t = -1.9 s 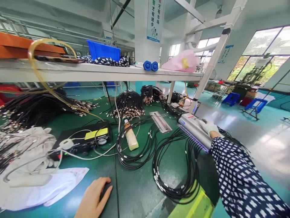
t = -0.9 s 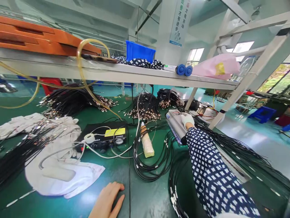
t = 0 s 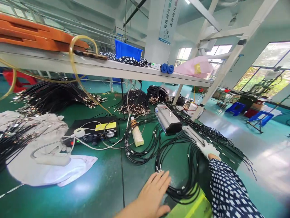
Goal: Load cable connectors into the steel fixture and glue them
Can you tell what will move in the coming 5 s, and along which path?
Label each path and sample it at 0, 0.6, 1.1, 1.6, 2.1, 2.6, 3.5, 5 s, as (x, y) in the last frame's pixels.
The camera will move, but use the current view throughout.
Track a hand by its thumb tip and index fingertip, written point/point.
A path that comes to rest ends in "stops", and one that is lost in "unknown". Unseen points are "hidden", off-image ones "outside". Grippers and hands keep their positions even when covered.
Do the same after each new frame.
slotted steel fixture with hinged lid: (196, 139) (188, 175) outside outside outside (108, 196) outside outside
bundle of black cables with connectors: (177, 185) outside outside outside outside outside outside outside
left hand: (163, 212)/(164, 183) outside unknown
right hand: (193, 143)/(200, 142) (196, 207)/(199, 178) outside outside (72, 157)/(95, 153) (98, 114)/(102, 112) (111, 173)/(111, 167) (112, 173)/(111, 168)

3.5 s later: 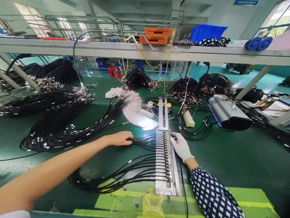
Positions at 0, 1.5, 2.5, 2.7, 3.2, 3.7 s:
bundle of black cables with connectors: (109, 165) (104, 163) (103, 161) (107, 154) (103, 150) (105, 152)
left hand: (130, 143)/(125, 143) (122, 144)/(122, 138) (126, 172)/(124, 173) (135, 162)/(127, 168) (130, 160)/(118, 164) (128, 144)/(127, 132)

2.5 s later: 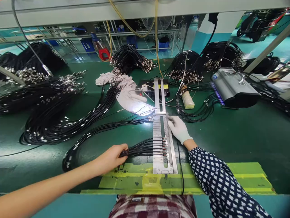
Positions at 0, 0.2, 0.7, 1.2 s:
bundle of black cables with connectors: (100, 148) (101, 142) (98, 139) (102, 139)
left hand: (123, 157)/(122, 158) (129, 148)/(123, 154) (125, 147)/(114, 151) (125, 131)/(122, 119)

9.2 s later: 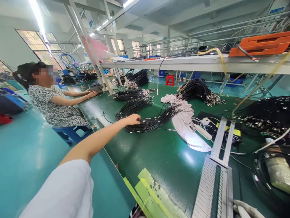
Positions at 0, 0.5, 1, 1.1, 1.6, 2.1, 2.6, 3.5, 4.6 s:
bundle of black cables with connectors: hidden (129, 112) (124, 132) (126, 145) (120, 123) (154, 195) (204, 177) (213, 184) (209, 190)
left hand: (138, 121)/(138, 119) (152, 122)/(152, 119) (138, 135)/(132, 132) (138, 152)/(131, 149) (141, 112)/(132, 117) outside/(143, 206) (172, 106)/(176, 113) (180, 150)/(176, 156) (185, 130)/(189, 134)

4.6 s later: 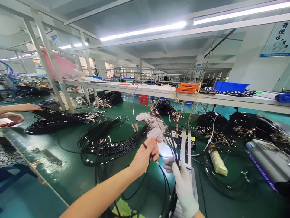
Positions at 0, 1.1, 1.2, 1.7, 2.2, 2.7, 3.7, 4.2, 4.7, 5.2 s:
bundle of black cables with connectors: (172, 182) (170, 179) (168, 178) (171, 179) (171, 183) (171, 187) (169, 184) (169, 183) (170, 187) (168, 191)
left hand: (152, 139)/(156, 143) (155, 132)/(157, 136) (155, 133)/(157, 140) (153, 134)/(155, 142) (155, 130)/(153, 133) (167, 145)/(163, 144) (146, 126)/(150, 135) (129, 135)/(154, 130) (159, 138)/(158, 141) (161, 130)/(165, 131)
right hand: (169, 161)/(165, 161) (165, 169)/(159, 173) (163, 171)/(158, 176) (170, 167)/(163, 166) (170, 168)/(163, 168) (167, 169)/(162, 175) (168, 166)/(164, 161) (167, 163)/(163, 164) (171, 164)/(167, 165) (174, 172)/(168, 167)

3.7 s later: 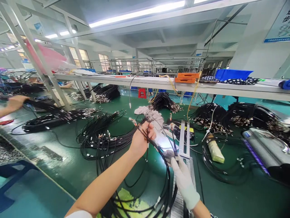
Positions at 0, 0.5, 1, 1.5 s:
bundle of black cables with connectors: (169, 174) (168, 173) (169, 177) (168, 181)
left hand: (144, 119)/(148, 128) (126, 129)/(152, 123) (157, 130)/(156, 133) (160, 123)/(164, 124)
right hand: (168, 157)/(163, 153) (167, 155)/(162, 156) (170, 155)/(167, 156) (173, 163)/(167, 158)

